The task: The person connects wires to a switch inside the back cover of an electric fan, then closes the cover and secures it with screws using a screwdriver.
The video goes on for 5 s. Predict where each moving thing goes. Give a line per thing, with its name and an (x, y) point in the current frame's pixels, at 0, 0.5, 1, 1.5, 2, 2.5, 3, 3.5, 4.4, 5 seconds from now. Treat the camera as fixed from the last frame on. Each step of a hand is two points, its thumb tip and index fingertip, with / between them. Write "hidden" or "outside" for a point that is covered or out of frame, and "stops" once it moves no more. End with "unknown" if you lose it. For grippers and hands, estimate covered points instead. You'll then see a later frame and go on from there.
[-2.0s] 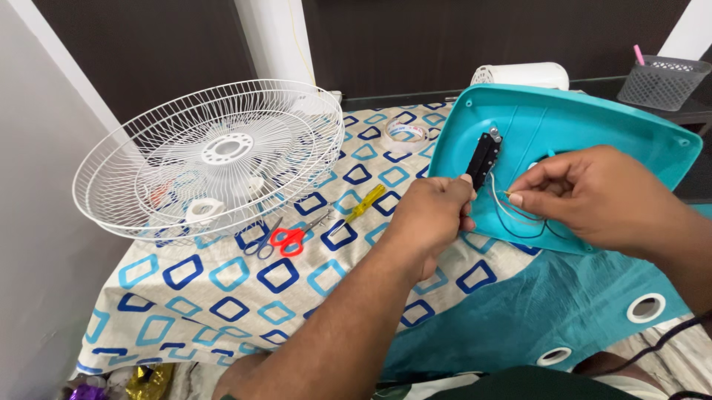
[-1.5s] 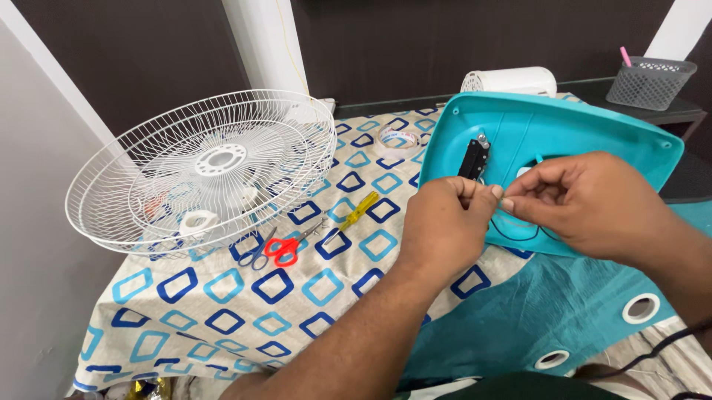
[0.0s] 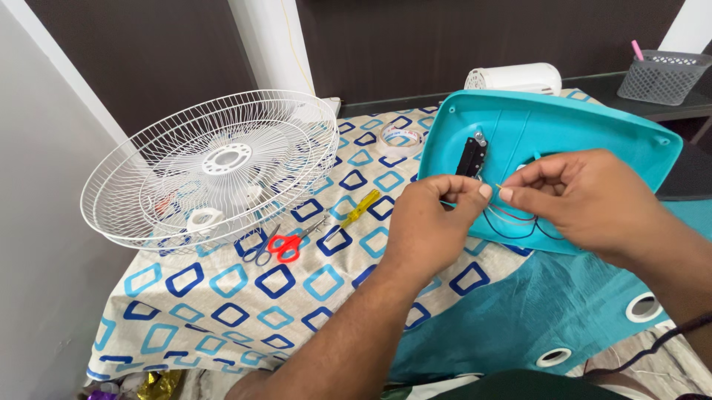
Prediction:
teal fan base housing: (550, 147) (550, 147) (490, 145) (495, 119) (477, 131) stops
yellow wire: (500, 186) (498, 184) (510, 183) (505, 186) (479, 189) (476, 166) (466, 157) (467, 164) stops
left hand: (489, 193)/(483, 194) (492, 173)/(494, 187) (408, 152)/(398, 151) (413, 163)/(419, 174) (455, 179)/(445, 178) (481, 175)/(471, 174) (469, 166)/(464, 169) (471, 175)/(465, 178) (476, 174)/(464, 182) (478, 170)/(465, 181)
right hand: (503, 194)/(509, 197) (505, 185)/(501, 197) (500, 160)/(504, 159) (502, 168)/(509, 159) (491, 170)/(489, 182) (494, 161)/(491, 172) (500, 168)/(507, 165) (498, 173)/(496, 156) (492, 175)/(486, 157) (484, 172)/(482, 154)

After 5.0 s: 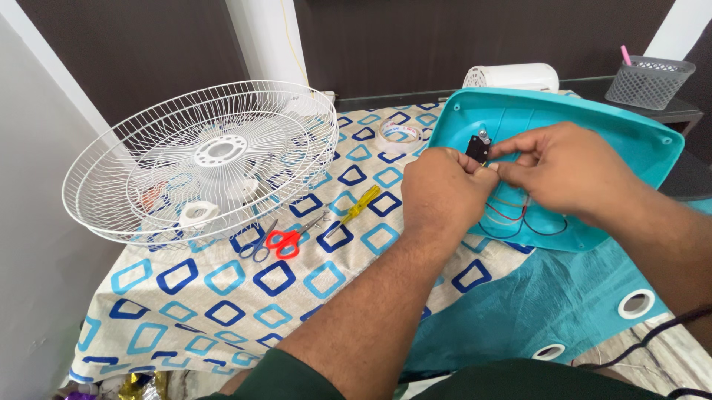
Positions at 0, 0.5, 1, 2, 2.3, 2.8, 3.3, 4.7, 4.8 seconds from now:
teal fan base housing: (528, 124) (528, 124) (528, 124) (528, 124) (546, 144) (602, 190) (596, 183) (623, 213) (627, 214)
yellow wire: (488, 166) (486, 165) (485, 163) (485, 163) (502, 196) stops
black vented cover plate: (686, 180) (686, 180) (686, 180) (686, 180) (686, 180) (686, 180) (686, 180) (675, 168) (678, 168)
left hand: (496, 172)/(481, 183) (492, 173)/(483, 185) (487, 180)/(484, 181) (458, 201)/(452, 190) (469, 215)/(421, 166) (503, 235)/(430, 150) (495, 213)/(426, 181) (489, 216)/(427, 169) (486, 208)/(426, 170)
right hand: (498, 174)/(495, 156) (498, 170)/(496, 166) (492, 160)/(496, 169) (495, 162)/(499, 161) (509, 167)/(520, 155) (519, 256)/(517, 234) (512, 239)/(504, 228) (624, 184)/outside (619, 181)/outside

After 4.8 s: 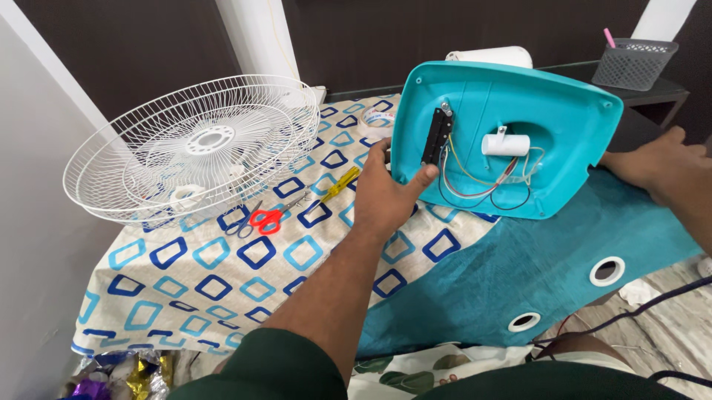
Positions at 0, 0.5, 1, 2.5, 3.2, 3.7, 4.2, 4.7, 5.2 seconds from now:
teal fan base housing: (503, 137) (507, 134) (513, 143) (513, 143) (513, 143) (513, 143) (513, 143) (498, 242) (498, 246)
black vented cover plate: (632, 136) (648, 132) (667, 147) (489, 211) (488, 152) (495, 144) (500, 146) (503, 138) (499, 145)
left hand: (441, 172)/(391, 143) (414, 147)/(391, 142) (410, 146)/(383, 134) (417, 179)/(420, 174) (405, 141)/(389, 120) (412, 137)/(391, 117) (421, 138)/(397, 115) (417, 133)/(394, 85) (415, 143)/(391, 93)
right hand: (579, 151)/(687, 135) (658, 162)/(704, 168) (688, 182)/(674, 166) (573, 222)/(565, 219) (559, 188)/(566, 184) (570, 179)/(588, 172) (616, 131)/(577, 107) (674, 87)/(560, 87) (631, 94)/(559, 92)

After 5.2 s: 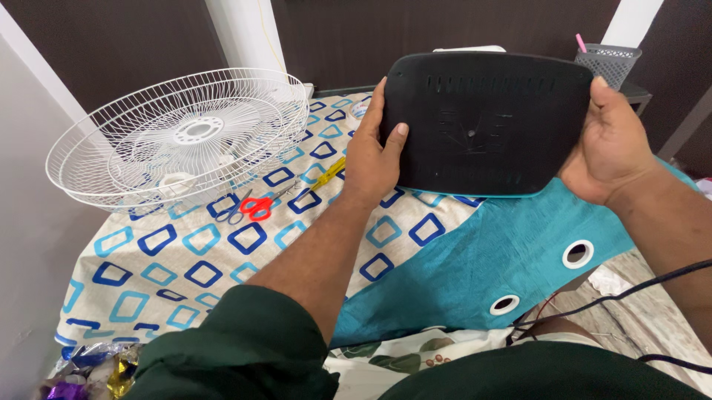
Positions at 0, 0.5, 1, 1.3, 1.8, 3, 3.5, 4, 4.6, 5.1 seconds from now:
teal fan base housing: (478, 196) (476, 60) (473, 60) (472, 62) (477, 59) (491, 53) (494, 54) (490, 53) (493, 64) (486, 58)
left hand: (404, 126)/(381, 79) (406, 132)/(380, 89) (409, 132)/(379, 87) (409, 134)/(386, 87) (420, 70)/(420, 78) (421, 173)/(397, 137) (424, 173)/(394, 138) (433, 185)/(386, 141) (439, 53)/(427, 67) (439, 55)/(421, 77)
right hand: (600, 75)/(537, 77) (598, 77)/(534, 87) (563, 88)/(539, 94) (552, 93)/(540, 100) (556, 96)/(548, 105) (503, 191)/(524, 141) (506, 187)/(529, 142) (494, 197)/(541, 135) (548, 82)/(556, 80) (541, 80)/(550, 81)

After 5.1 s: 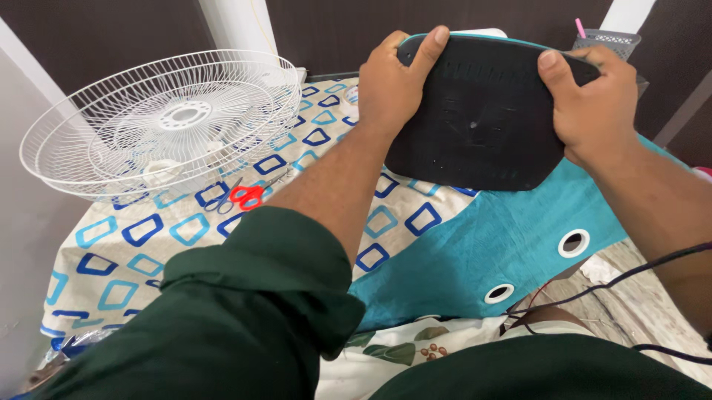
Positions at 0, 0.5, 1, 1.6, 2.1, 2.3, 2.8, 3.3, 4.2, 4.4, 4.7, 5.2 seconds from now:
teal fan base housing: (495, 38) (501, 38) (500, 37) (372, 66) (372, 66) (372, 66) (372, 66) (372, 66) (372, 66) (372, 66) (426, 45) (435, 40)
black vented cover plate: (485, 114) (490, 114) (490, 113) (391, 109) (391, 109) (391, 109) (391, 109) (391, 109) (391, 109) (391, 109) (470, 125) (478, 119)
left hand: (445, 35)/(425, 59) (427, 161)/(399, 137) (426, 160)/(391, 137) (285, 179)/(285, 173) (282, 181)/(284, 181) (281, 181)/(286, 178) (280, 184)/(284, 178) (284, 180)/(288, 177) (282, 181)/(284, 171) (308, 159)/(307, 157) (391, 89)/(386, 82) (408, 60)/(385, 42)
right hand: (548, 63)/(556, 65) (507, 181)/(541, 137) (511, 173)/(549, 135) (387, 184)/(383, 160) (308, 164)/(298, 152) (298, 169)/(285, 156) (295, 173)/(298, 167) (297, 160)/(300, 155) (343, 203)/(328, 171) (378, 160)/(370, 136) (433, 78)/(463, 23) (441, 72)/(471, 49)

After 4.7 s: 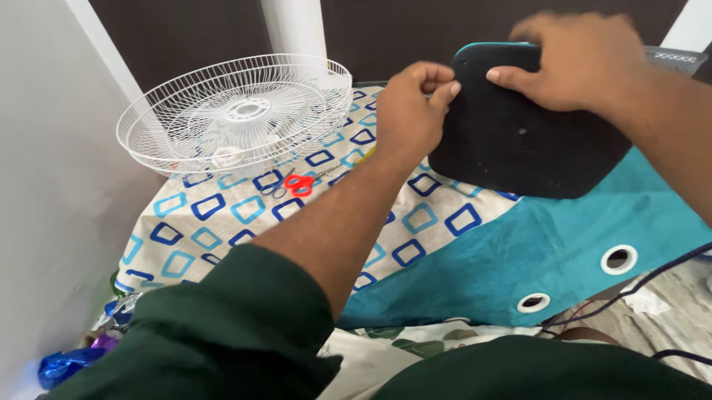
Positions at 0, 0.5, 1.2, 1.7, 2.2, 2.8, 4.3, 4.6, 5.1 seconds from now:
teal fan base housing: (495, 43) (502, 39) (508, 41) (506, 39) (501, 39) (503, 39) (504, 41) (504, 43) (509, 28)
black vented cover plate: (532, 124) (540, 120) (547, 122) (543, 120) (542, 120) (542, 120) (541, 120) (539, 121) (547, 113)
yellow screwdriver: (368, 154) (368, 154) (368, 154) (368, 154) (368, 154) (368, 154) hidden (374, 158) (413, 116)
left hand: (453, 86)/(448, 79) (472, 58)/(450, 41) (482, 60)/(488, 46) (473, 68)/(474, 40) (474, 62)/(458, 57) (474, 65)/(477, 54) (430, 128)/(430, 115) (358, 173)/(349, 165) (374, 120)/(379, 115)
right hand: (497, 77)/(532, 23) (505, 71)/(537, 50) (504, 72)/(540, 50) (503, 73)/(536, 45) (502, 74)/(536, 48) (502, 73)/(535, 46) (506, 73)/(539, 47) (503, 75)/(536, 44) (537, 50)/(549, 39)

